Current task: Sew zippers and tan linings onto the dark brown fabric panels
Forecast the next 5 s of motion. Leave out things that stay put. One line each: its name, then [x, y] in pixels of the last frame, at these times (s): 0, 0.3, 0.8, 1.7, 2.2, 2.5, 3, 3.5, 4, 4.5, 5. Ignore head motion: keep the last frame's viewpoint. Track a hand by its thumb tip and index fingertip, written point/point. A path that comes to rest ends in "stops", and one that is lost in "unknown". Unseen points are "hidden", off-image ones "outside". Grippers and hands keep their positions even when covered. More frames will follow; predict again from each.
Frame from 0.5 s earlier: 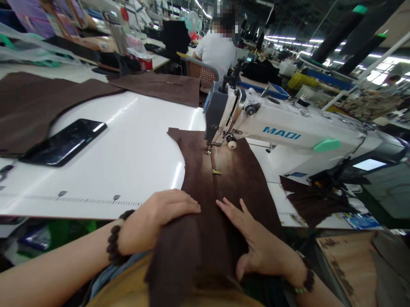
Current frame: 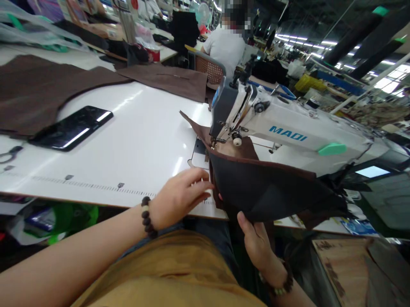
dark brown fabric panel with zipper: [240, 179] [239, 181] [240, 183] [224, 181] [211, 197] [212, 194] [211, 193] [212, 194] [212, 193] [212, 184] [211, 174]
left hand: [212, 189]/[215, 187] [219, 202]/[216, 204] [217, 201]/[212, 209] [192, 170]/[191, 170] [199, 211]/[210, 188] [199, 218]/[209, 191] [207, 210]/[210, 185] [205, 213]/[210, 189] [208, 213]/[211, 189] [206, 201]/[210, 180] [206, 187]/[210, 169]
right hand: [235, 216]/[233, 198] [232, 216]/[229, 200] [231, 221]/[231, 206] [220, 218]/[210, 196] [213, 230]/[201, 217] [217, 220]/[206, 204] [218, 180]/[211, 168] [218, 180]/[212, 169] [218, 180]/[213, 168] [216, 170]/[214, 159] [215, 159]/[215, 149]

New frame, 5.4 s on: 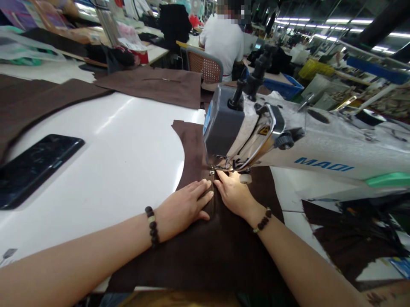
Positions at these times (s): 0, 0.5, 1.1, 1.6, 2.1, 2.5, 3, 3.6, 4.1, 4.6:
dark brown fabric panel with zipper: [214, 205] [215, 201] [215, 194] [214, 182] [215, 178] [215, 175] [215, 169] [214, 169] [217, 173] [222, 201]
left hand: [208, 218]/[212, 193] [206, 237]/[215, 217] [207, 230]/[215, 208] [207, 207]/[215, 193] [212, 206]/[217, 187] [210, 202]/[216, 185] [211, 192]/[214, 180] [211, 189]/[214, 178] [206, 187]/[212, 179] [209, 194]/[207, 181]
right hand: [216, 179]/[215, 171] [221, 211]/[215, 191] [221, 205]/[215, 187] [220, 188]/[216, 174] [220, 182]/[215, 176] [220, 179]/[216, 180] [224, 177]/[218, 178] [226, 177]/[222, 182] [234, 181]/[232, 173] [222, 204]/[215, 192]

